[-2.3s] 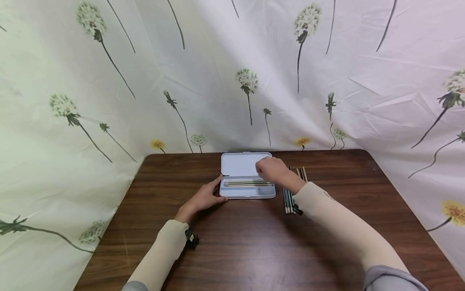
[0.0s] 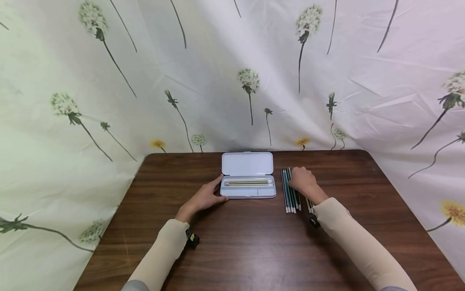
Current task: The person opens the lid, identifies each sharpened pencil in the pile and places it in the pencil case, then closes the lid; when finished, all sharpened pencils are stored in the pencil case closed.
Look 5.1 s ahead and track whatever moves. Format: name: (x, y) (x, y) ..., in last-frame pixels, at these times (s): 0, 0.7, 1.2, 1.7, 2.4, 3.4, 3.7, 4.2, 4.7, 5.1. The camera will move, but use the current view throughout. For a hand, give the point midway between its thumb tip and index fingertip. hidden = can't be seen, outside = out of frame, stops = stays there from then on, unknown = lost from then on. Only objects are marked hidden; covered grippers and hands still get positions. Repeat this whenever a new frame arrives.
green sharpened pencil: (294, 190) (296, 189) (295, 184) (284, 175) (262, 169) (248, 180) stops
right hand: (284, 182) (283, 182) (282, 179) (272, 172) (252, 169) (237, 179) (234, 175) (237, 174) (256, 167) (271, 168)

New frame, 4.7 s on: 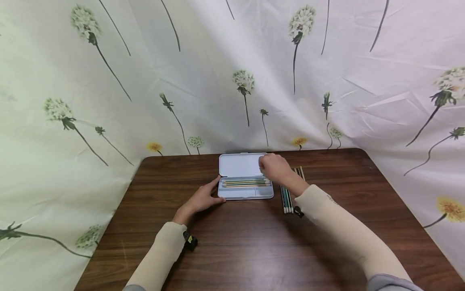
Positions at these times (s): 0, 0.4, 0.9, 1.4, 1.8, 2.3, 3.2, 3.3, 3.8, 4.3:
green sharpened pencil: (288, 192) (288, 192) (288, 192) (290, 191) (290, 192) (290, 192) (290, 189) (290, 188) (286, 176) (271, 171)
right hand: (253, 168) (268, 168) (274, 182) (277, 186) (281, 186) (279, 187) (279, 185) (279, 185) (274, 174) (260, 170)

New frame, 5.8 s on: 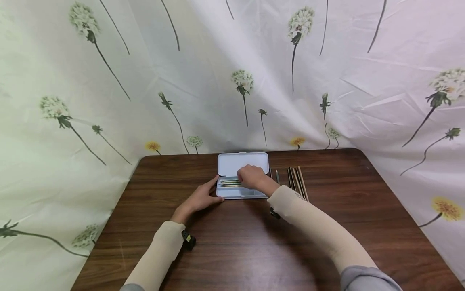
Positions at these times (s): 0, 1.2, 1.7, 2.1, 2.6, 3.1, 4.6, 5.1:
green sharpened pencil: (280, 190) (280, 190) (280, 190) (280, 191) (280, 190) (283, 184) (244, 174) (243, 179)
right hand: (233, 182) (254, 174) (270, 183) (272, 189) (273, 188) (273, 183) (233, 175) (234, 180)

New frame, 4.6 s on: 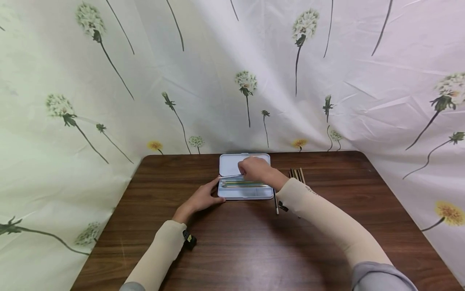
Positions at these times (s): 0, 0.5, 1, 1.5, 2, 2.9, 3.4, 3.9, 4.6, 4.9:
pale blue pencil case with hinged lid: (245, 177) (245, 177) (245, 177) (245, 177) (245, 177) (245, 177) (245, 178) (244, 186) stops
right hand: (235, 175) (236, 180) (237, 182) (238, 182) (242, 176) (242, 153) (237, 158) (228, 178) (229, 195) (229, 196)

